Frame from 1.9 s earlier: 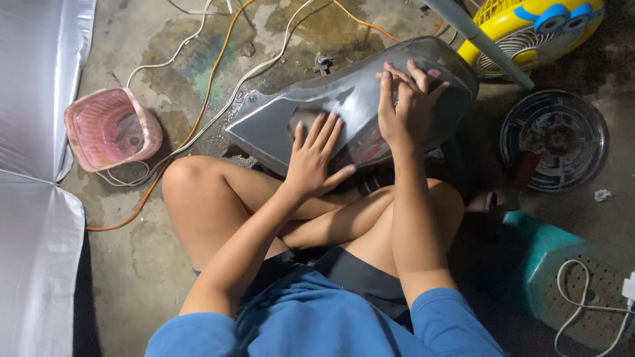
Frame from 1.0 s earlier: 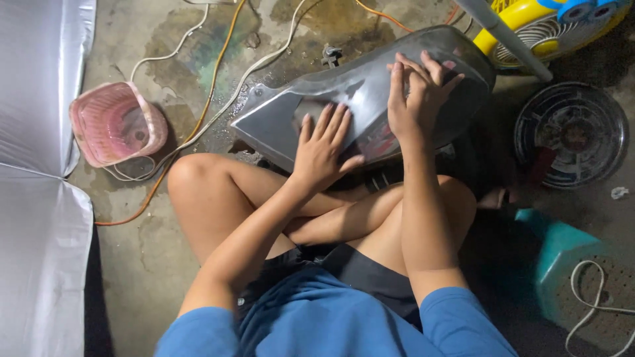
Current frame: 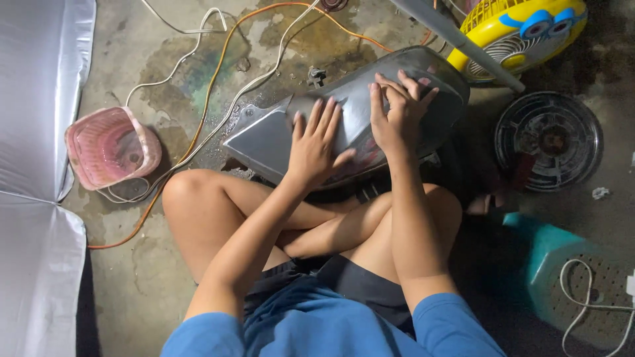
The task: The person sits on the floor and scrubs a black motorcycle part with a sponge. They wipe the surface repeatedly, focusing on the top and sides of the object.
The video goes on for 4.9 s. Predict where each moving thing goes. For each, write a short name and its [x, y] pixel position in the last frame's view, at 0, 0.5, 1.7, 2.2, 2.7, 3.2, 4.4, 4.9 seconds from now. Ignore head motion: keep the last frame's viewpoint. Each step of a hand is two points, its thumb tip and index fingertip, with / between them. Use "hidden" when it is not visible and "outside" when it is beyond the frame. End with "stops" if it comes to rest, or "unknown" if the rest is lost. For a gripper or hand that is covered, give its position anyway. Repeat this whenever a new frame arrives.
dark sanding sponge: [310, 113] [321, 95] [305, 113] [295, 140] [309, 111] [316, 103] [302, 127] [300, 140]
left hand: [357, 155]/[339, 106] [371, 135]/[352, 89] [351, 156]/[334, 109] [338, 182]/[323, 136] [358, 156]/[340, 108] [366, 145]/[346, 96] [348, 176]/[331, 123] [344, 189]/[328, 135]

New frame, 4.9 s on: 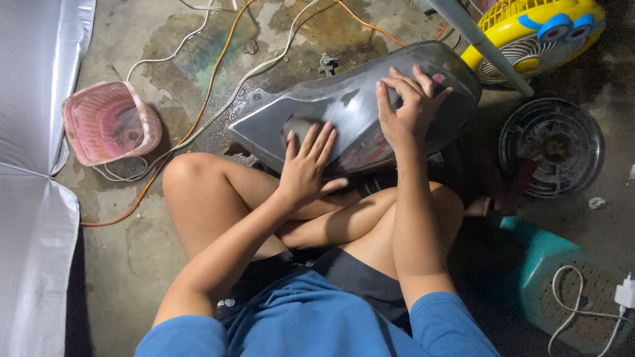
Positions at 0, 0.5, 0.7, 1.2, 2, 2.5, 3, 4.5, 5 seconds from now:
dark sanding sponge: [306, 135] [321, 87] [313, 137] [317, 106] [312, 101] [307, 94] [316, 142] [329, 123] [340, 105]
left hand: [348, 187]/[335, 132] [374, 136]/[352, 81] [359, 187]/[343, 132] [362, 151]/[344, 96] [361, 151]/[338, 96] [354, 139]/[334, 88] [338, 165]/[343, 138] [362, 164]/[349, 115] [378, 147]/[361, 95]

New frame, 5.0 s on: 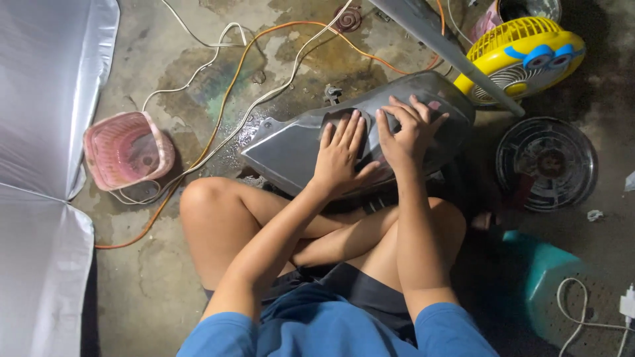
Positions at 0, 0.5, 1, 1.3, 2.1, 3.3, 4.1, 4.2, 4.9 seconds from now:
dark sanding sponge: [342, 127] [332, 157] [340, 137] [330, 155] [340, 128] [343, 110] [332, 142] [320, 167] [326, 166]
left hand: [378, 167]/[362, 118] [358, 195]/[350, 151] [373, 177]/[360, 129] [364, 194]/[350, 145] [379, 182]/[361, 120] [382, 161]/[362, 104] [366, 195]/[353, 135] [349, 218]/[339, 162] [357, 214]/[344, 161]

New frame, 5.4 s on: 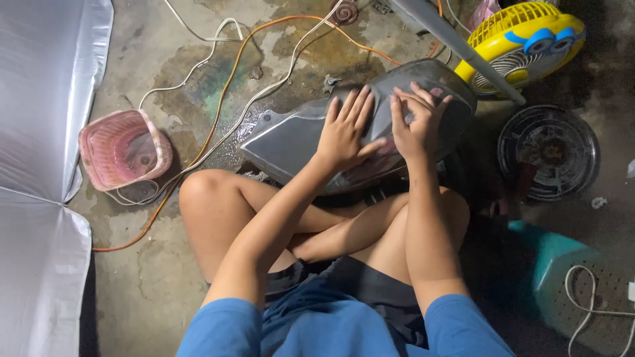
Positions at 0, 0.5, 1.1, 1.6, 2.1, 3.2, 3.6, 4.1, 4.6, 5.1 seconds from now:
dark sanding sponge: [349, 102] [343, 121] [344, 116] [330, 145] [323, 151] [350, 102] [335, 135] [326, 138] [335, 128] [341, 99]
left hand: [387, 146]/[371, 95] [372, 164]/[364, 115] [378, 156]/[364, 109] [363, 192]/[349, 139] [355, 197]/[342, 145] [391, 149]/[371, 93] [369, 189]/[355, 129] [354, 188]/[345, 133] [368, 179]/[352, 122] [381, 144]/[360, 93]
right hand: [392, 97]/[390, 104] [410, 81]/[415, 95] [409, 84]/[414, 98] [408, 84]/[414, 98] [412, 81]/[416, 97] [413, 86]/[415, 98] [405, 81]/[410, 94] [411, 81]/[414, 93] stops

